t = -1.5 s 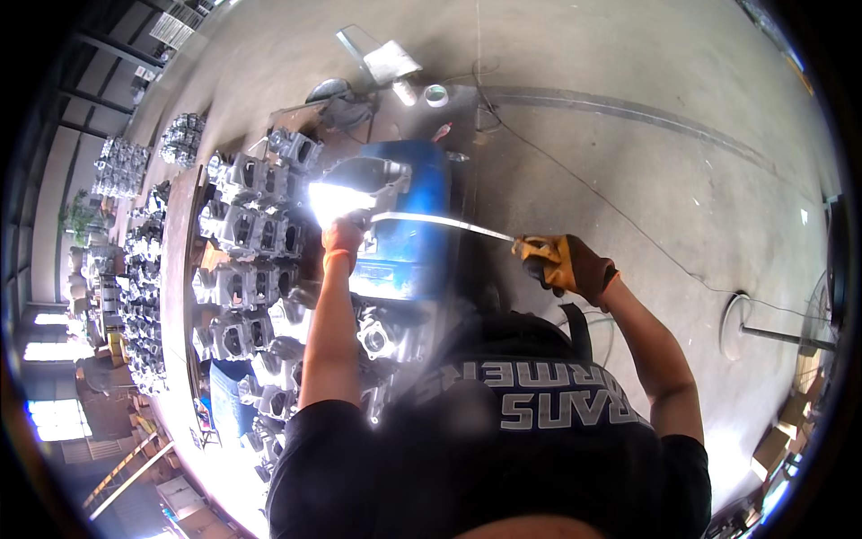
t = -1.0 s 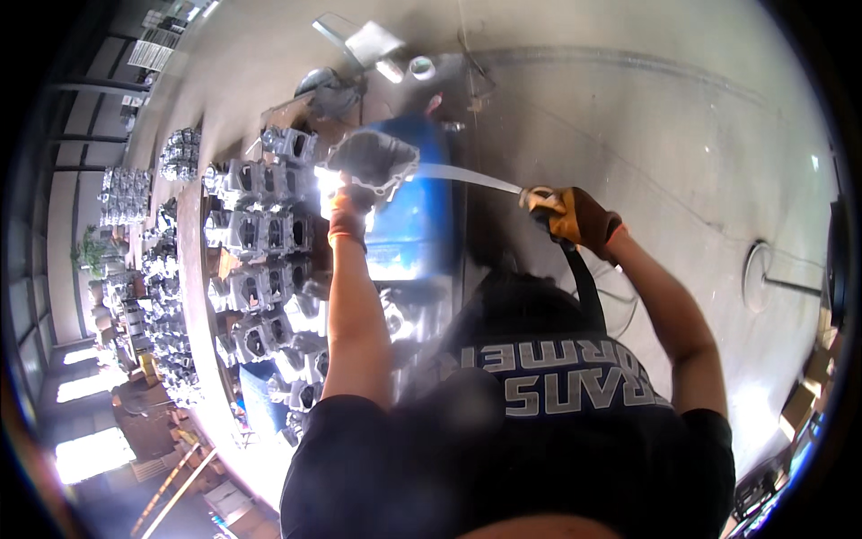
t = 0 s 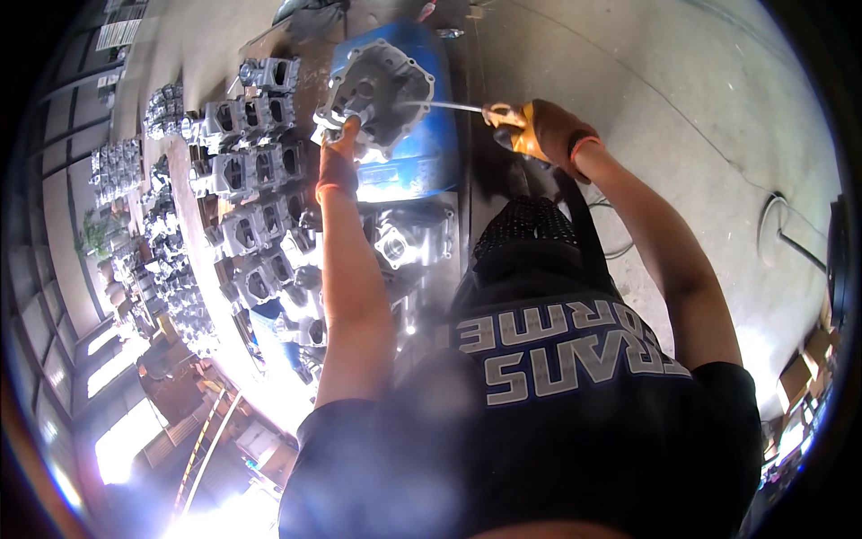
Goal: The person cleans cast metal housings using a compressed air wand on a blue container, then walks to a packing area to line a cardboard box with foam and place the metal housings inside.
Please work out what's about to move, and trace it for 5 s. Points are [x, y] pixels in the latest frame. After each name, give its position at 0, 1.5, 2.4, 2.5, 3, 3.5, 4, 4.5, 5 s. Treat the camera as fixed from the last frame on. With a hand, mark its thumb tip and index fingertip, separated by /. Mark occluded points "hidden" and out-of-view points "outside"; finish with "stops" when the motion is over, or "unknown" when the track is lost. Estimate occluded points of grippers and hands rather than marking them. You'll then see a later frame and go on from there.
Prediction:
compressed air wand with long thin nozzle: [488, 110] [520, 115] [486, 61] [479, 73] [530, 136] [475, 98] [457, 105] [476, 112] [484, 71]
left hand: [356, 121]/[351, 128] [351, 119]/[343, 127] [351, 117]/[354, 126] [336, 119]/[351, 128] [319, 122]/[347, 130] [347, 131]/[346, 131] stops
right hand: [503, 142]/[493, 123] [544, 128]/[546, 124] [497, 91]/[507, 90] [494, 104]/[495, 97] [552, 161]/[561, 149] [500, 126]/[511, 110] [470, 134]/[470, 115] [489, 140]/[492, 125] [487, 114]/[484, 106]

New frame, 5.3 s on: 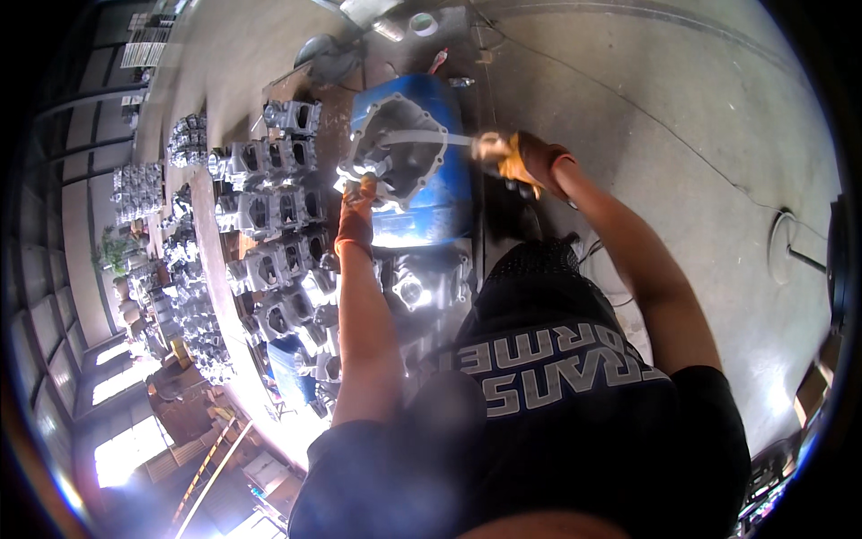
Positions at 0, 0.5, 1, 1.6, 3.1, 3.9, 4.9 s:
compressed air wand with long thin nozzle: [478, 143] [506, 155] [522, 150] [461, 126] [489, 28] [510, 33] [500, 12]
cast metal housing: [396, 150] [396, 147] [399, 160] hidden [379, 128] [285, 92] [263, 112]
left hand: [367, 180]/[369, 183] [366, 188]/[367, 186] [366, 188]/[376, 186] [518, 52]/[514, 57] [354, 145]/[352, 147] [263, 99]/[269, 107] [250, 115]/[245, 127]
right hand: [504, 164]/[509, 159] [526, 153]/[526, 151] [534, 144]/[528, 148] [499, 138]/[494, 127] [508, 36]/[504, 40] [544, 28]/[542, 27] [511, 24]/[509, 27]

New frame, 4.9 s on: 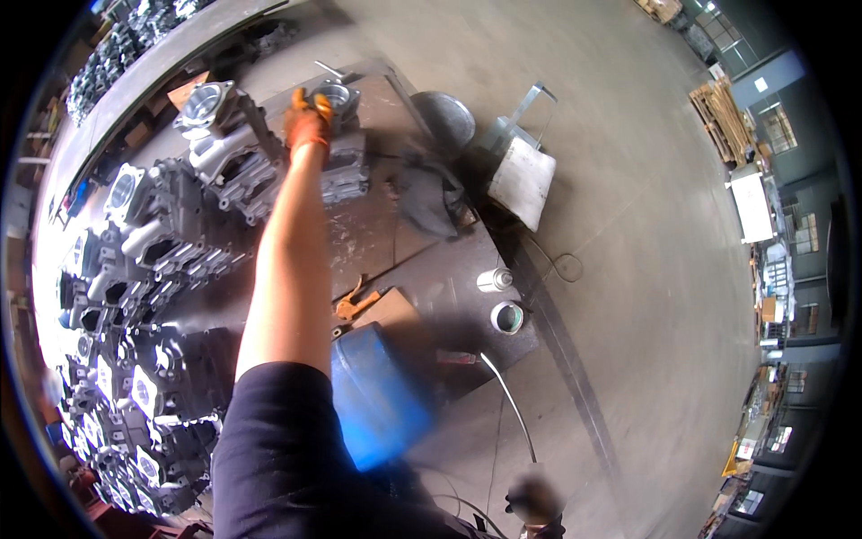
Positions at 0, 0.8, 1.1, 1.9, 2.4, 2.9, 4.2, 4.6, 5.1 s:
compressed air wand with long thin nozzle: [533, 465] [398, 486] [308, 520] outside outside outside outside outside outside
cast metal housing: [237, 463] [237, 463] [237, 463] [237, 465] [242, 492] [365, 460] [330, 425] [312, 431] [302, 389]
left hand: [321, 98]/[301, 93] [250, 456]/[248, 443] [216, 497]/[203, 487] [233, 473]/[223, 459] [243, 504]/[236, 498] [344, 487]/[350, 479] [316, 425]/[319, 403] [287, 422]/[277, 394] [276, 367]/[277, 344]
right hand: [520, 488]/[517, 479] [393, 504]/[389, 491] [325, 534]/[316, 520] outside outside outside outside outside outside

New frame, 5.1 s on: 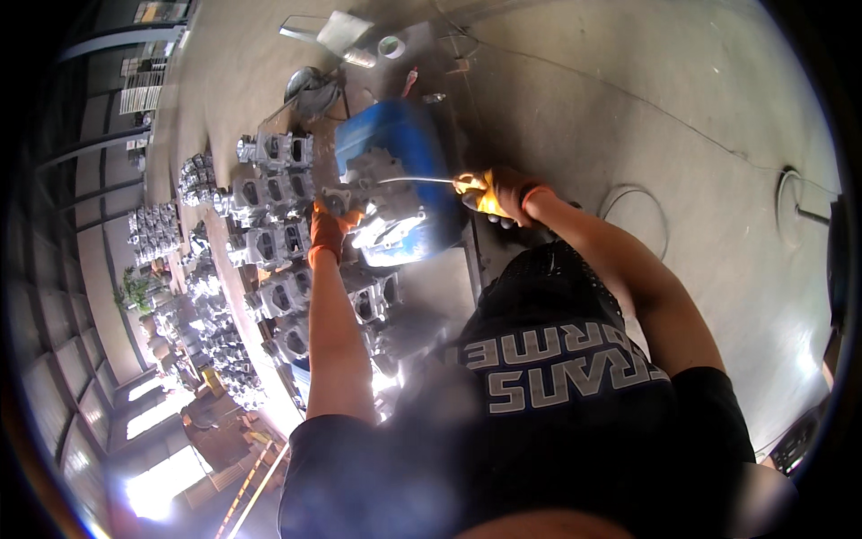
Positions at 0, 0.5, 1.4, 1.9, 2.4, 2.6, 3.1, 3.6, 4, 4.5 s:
compressed air wand with long thin nozzle: [458, 182] [467, 168] [482, 154] [476, 195] [491, 181] [489, 205] [502, 178] [454, 163] [477, 168] [464, 176]
left hand: [333, 201]/[328, 197] [327, 200]/[332, 198] [326, 201]/[331, 196] [334, 202]/[326, 199] [333, 203]/[329, 197] [348, 210]/[328, 199] [338, 204]/[326, 199] [325, 198]/[326, 196] [343, 209]/[323, 200] [350, 205]/[334, 197]
right hand: [471, 193]/[464, 183] [477, 195]/[468, 179] [484, 188]/[479, 178] [497, 212]/[492, 198] [503, 206]/[496, 197] [510, 221]/[506, 209] [515, 204]/[507, 194] [469, 181]/[455, 167] [491, 183]/[490, 172] [479, 195]/[479, 182]

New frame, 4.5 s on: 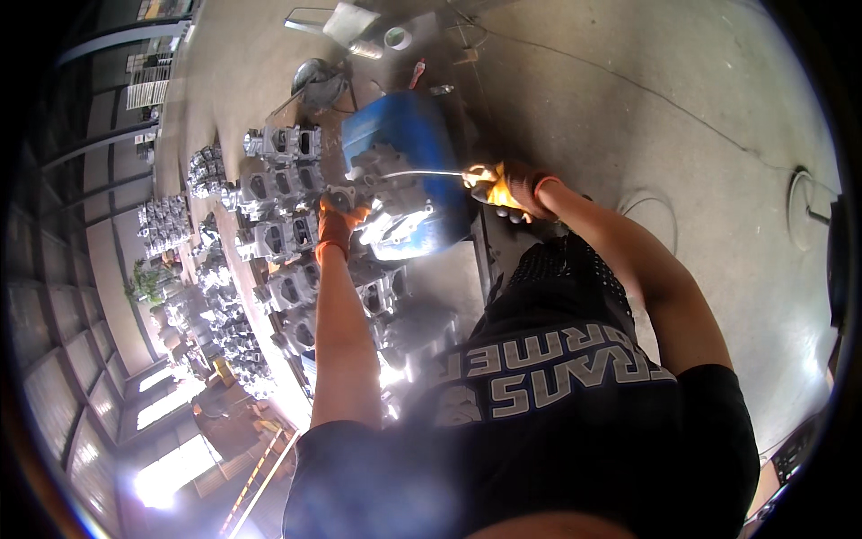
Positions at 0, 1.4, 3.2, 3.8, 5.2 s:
compressed air wand with long thin nozzle: [467, 175] [484, 186] [481, 149] [472, 151] [485, 183]
left hand: [355, 203]/[339, 195] [359, 204]/[332, 192] [333, 202]/[341, 204] [341, 212]/[335, 208] [325, 205]/[333, 208]
right hand: [483, 195]/[484, 181] [496, 207]/[487, 192] [485, 174]/[485, 171] [483, 176]/[477, 166] [501, 197]/[494, 183]

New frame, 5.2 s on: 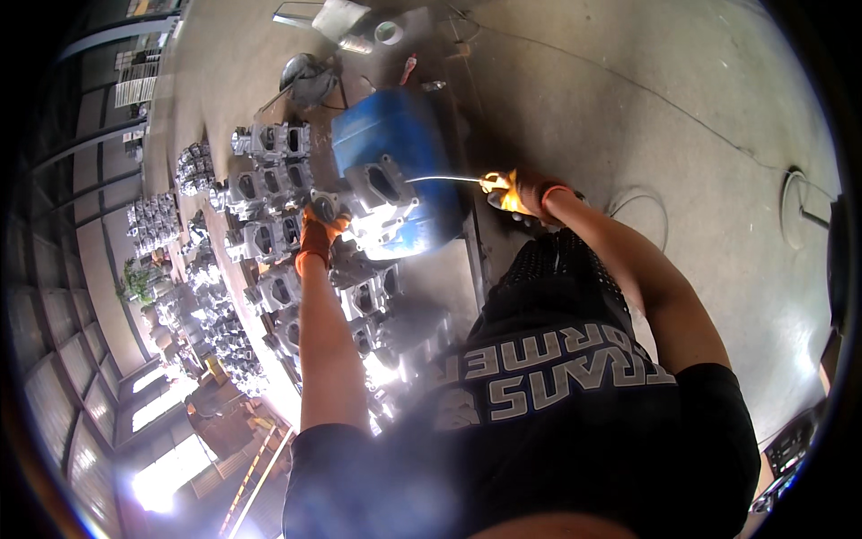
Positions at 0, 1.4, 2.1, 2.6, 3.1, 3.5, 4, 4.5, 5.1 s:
compressed air wand with long thin nozzle: [483, 181] [497, 175] [491, 196] [477, 165] [463, 181] [443, 165] [462, 135] [457, 164] [468, 141]
left hand: [321, 197]/[329, 200] [318, 203]/[325, 203] [322, 202]/[323, 199] [344, 211]/[315, 211] [360, 223]/[319, 193] [363, 209]/[324, 196] stops
right hand: [499, 195]/[492, 181] [507, 199]/[503, 192] [513, 206]/[512, 199] [486, 181]/[488, 170] [471, 181]/[470, 184] [458, 182]/[459, 176] [462, 157]/[462, 155] [463, 170]/[467, 168] [464, 174]/[467, 163]

